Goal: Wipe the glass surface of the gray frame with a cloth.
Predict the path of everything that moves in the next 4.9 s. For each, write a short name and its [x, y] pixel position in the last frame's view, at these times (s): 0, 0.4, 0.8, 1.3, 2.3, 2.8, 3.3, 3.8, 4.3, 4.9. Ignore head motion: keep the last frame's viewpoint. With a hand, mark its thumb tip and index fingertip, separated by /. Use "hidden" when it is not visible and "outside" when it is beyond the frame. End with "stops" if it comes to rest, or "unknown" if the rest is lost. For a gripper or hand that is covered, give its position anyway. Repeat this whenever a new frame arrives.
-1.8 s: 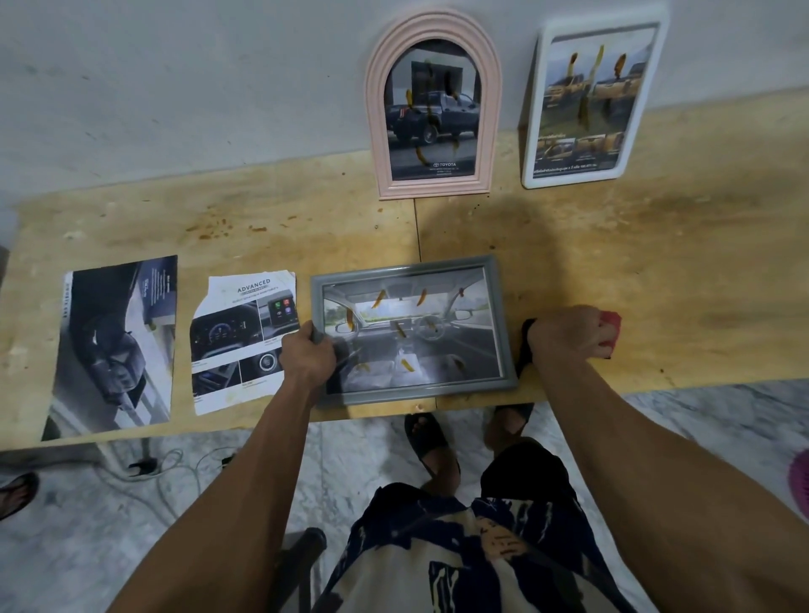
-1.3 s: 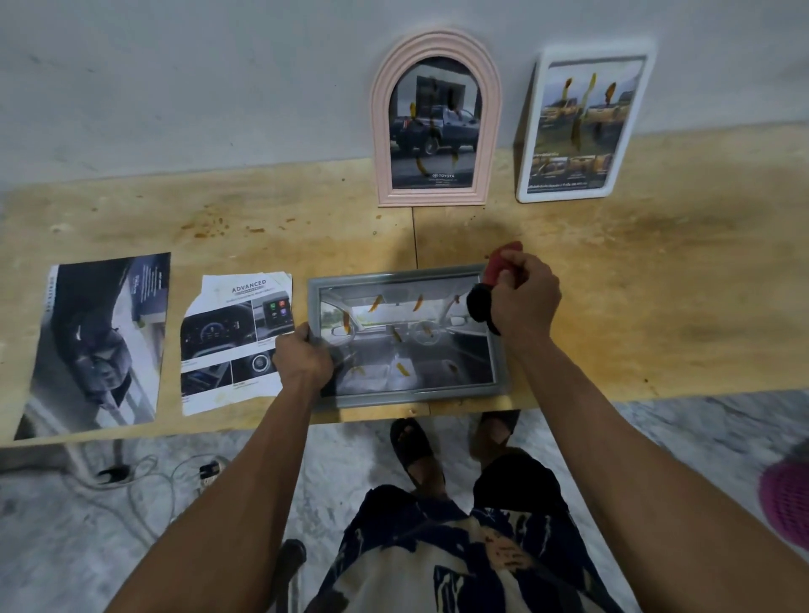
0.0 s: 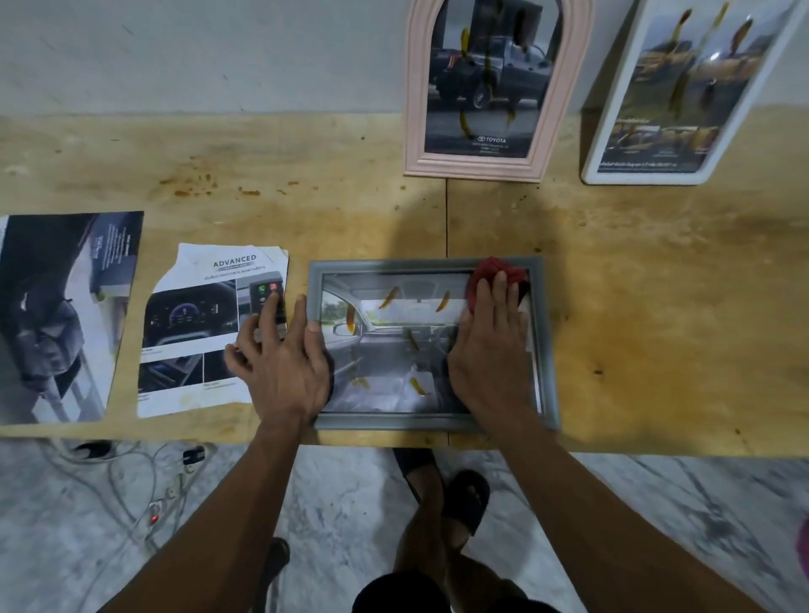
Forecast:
red cloth: [496, 281] [441, 280] [389, 282] [333, 314] [395, 391] [476, 305] [384, 327] [408, 401] [499, 316] [392, 377]
right hand: [469, 311]/[487, 281] [419, 310]/[435, 277] [371, 322]/[381, 279] [345, 355]/[326, 317] [425, 407]/[398, 398] [456, 331]/[479, 294] [387, 364]/[383, 327] [440, 412]/[417, 401] [487, 349]/[507, 306] [420, 399]/[397, 376]

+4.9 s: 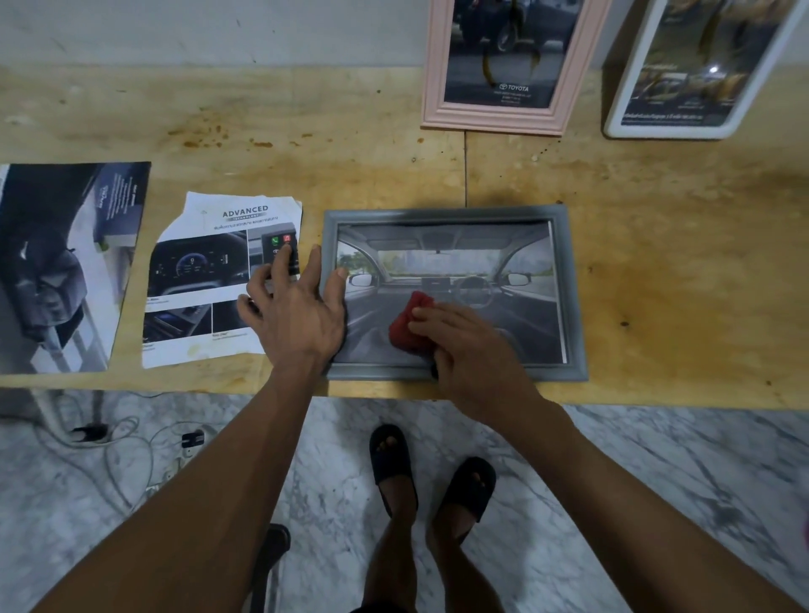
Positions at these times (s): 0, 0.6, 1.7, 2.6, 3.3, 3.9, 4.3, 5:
red cloth: [412, 324] [521, 285] [352, 257] [353, 297] [529, 296] [558, 348] [616, 285] [630, 314]
left hand: [338, 269]/[319, 254] [339, 270]/[318, 255] [311, 268]/[314, 253] [317, 267]/[289, 252] [322, 269]/[314, 256] [322, 269]/[318, 256] [324, 269]/[320, 255] [331, 276]/[325, 281]
right hand: [442, 344]/[416, 325] [553, 304]/[530, 282] [342, 308]/[345, 257] [346, 361]/[339, 314] [534, 347]/[527, 332] [596, 330]/[573, 338] [609, 333]/[616, 288] [585, 322]/[587, 303]

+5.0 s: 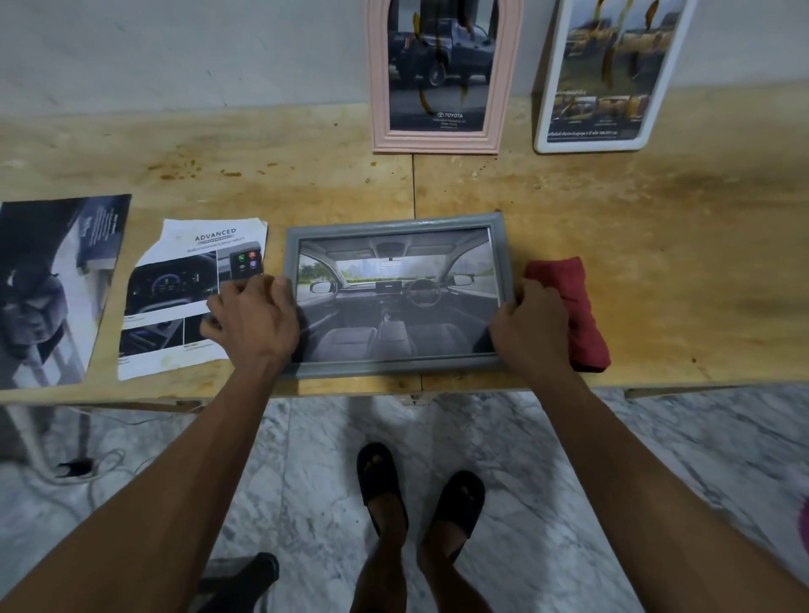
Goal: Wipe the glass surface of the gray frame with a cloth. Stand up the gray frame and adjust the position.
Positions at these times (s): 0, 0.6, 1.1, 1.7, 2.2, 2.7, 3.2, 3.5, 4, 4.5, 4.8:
gray rectangular picture frame: [397, 294] [384, 290] [300, 197] [136, 34] [173, 20] [194, 37] [195, 42] stops
pink arched picture frame: [440, 63] [440, 63] [440, 63] [440, 63] [440, 63] [440, 63] [440, 63] [440, 63] [440, 63] [429, 51] [424, 52]
arched truck picture with white back: [440, 63] [440, 63] [440, 63] [440, 63] [440, 63] [440, 63] [440, 63] [440, 63] [440, 63] [429, 54] [424, 54]
left hand: [276, 280]/[274, 287] [266, 273]/[270, 286] [62, 202]/[70, 213] outside [41, 34]/[49, 28] [71, 39]/[81, 26] [72, 44]/[83, 34] [72, 45]/[83, 36] [161, 48]/[153, 49] [354, 45]/[354, 41] [349, 35]/[357, 44]
right hand: [510, 307]/[513, 291] [503, 286]/[495, 280] [493, 174]/[487, 174] [311, 4]/outside [303, 11]/[308, 15] [313, 41]/[318, 43] [315, 44]/[312, 50] [313, 43]/[317, 43] [415, 29]/[417, 22] [496, 55]/[505, 35] [505, 37]/[496, 36]

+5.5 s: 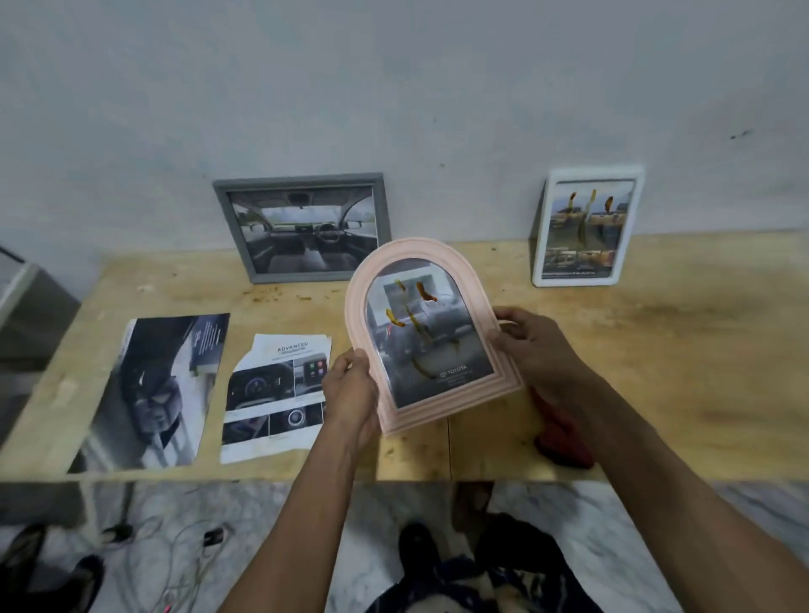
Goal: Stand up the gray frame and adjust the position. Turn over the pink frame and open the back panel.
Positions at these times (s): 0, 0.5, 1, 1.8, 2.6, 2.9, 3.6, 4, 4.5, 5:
pink arched picture frame: [427, 334] [399, 380] [424, 419] [432, 405] [430, 405] [434, 406] [485, 403] [488, 400] [484, 398] [433, 423]
brown arched back panel: hidden [400, 379] [427, 429] [431, 409] [434, 407] [429, 405] [412, 406] [406, 406] [387, 412] [426, 394]
arched truck picture with white back: [427, 334] hidden hidden hidden hidden hidden [435, 442] stops
left hand: [363, 355]/[370, 359] [348, 344]/[348, 362] [356, 431]/[363, 433] [384, 422]/[363, 409] [379, 403]/[350, 411] [397, 402]/[368, 422] [375, 405]/[355, 413] [364, 409]/[354, 407] [342, 417]/[334, 407] [381, 388]/[358, 381]
right hand: [488, 332]/[480, 314] [470, 413]/[450, 393] [502, 424]/[500, 417] [488, 417]/[494, 405] [490, 417]/[498, 386] [492, 417]/[502, 385] [486, 421]/[482, 392] [487, 418]/[491, 392] [486, 427]/[489, 395] [492, 400]/[498, 376]

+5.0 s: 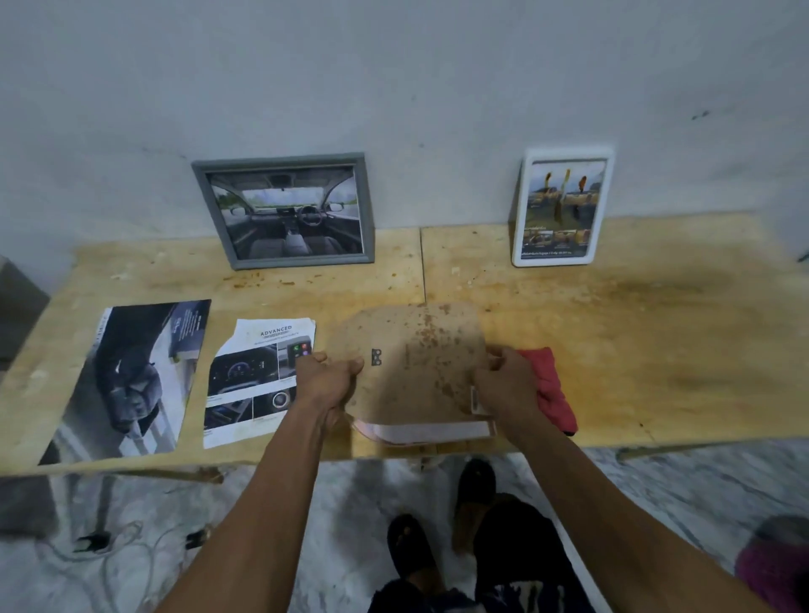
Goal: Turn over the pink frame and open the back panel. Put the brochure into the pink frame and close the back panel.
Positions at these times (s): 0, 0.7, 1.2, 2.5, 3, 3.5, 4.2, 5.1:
brown arched back panel: [410, 363] [444, 283] stops
arched truck picture with white back: [430, 431] [430, 431] [430, 431] [420, 390] [419, 391] [421, 385] [370, 373] [257, 438]
left hand: [365, 362]/[342, 358] [405, 290]/[382, 282] [390, 289]/[384, 284] [374, 406]/[370, 408] [377, 399]/[369, 394] [378, 387]/[358, 387] [355, 408]/[341, 391] [199, 458]/[170, 449]
right hand: [475, 369]/[480, 347] [495, 283]/[504, 268] [486, 284]/[497, 271] [466, 396]/[479, 371] [465, 385]/[475, 372] [466, 370]/[471, 362] [412, 401]/[414, 383] [302, 414]/[303, 409]

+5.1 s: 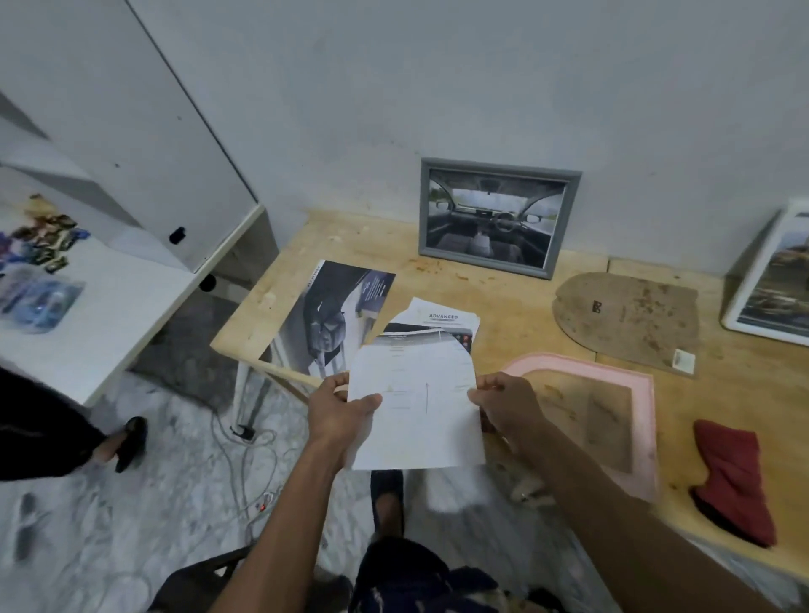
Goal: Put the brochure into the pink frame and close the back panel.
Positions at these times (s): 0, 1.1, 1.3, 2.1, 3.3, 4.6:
arched truck picture with white back: [416, 402] [326, 323] stops
white "Advanced" car brochure: [434, 322] [434, 322] [434, 322] [419, 347] [448, 357] [584, 419]
left hand: [379, 399]/[360, 383] [308, 317]/[295, 305] [307, 317]/[294, 304] [391, 345]/[382, 342] [423, 369]/[415, 361] [529, 410]/[515, 389]
right hand: [467, 397]/[469, 393] [358, 325]/[358, 323] [362, 327]/[365, 326] [450, 363]/[468, 354] [470, 383]/[487, 380] [641, 440]/[655, 423]

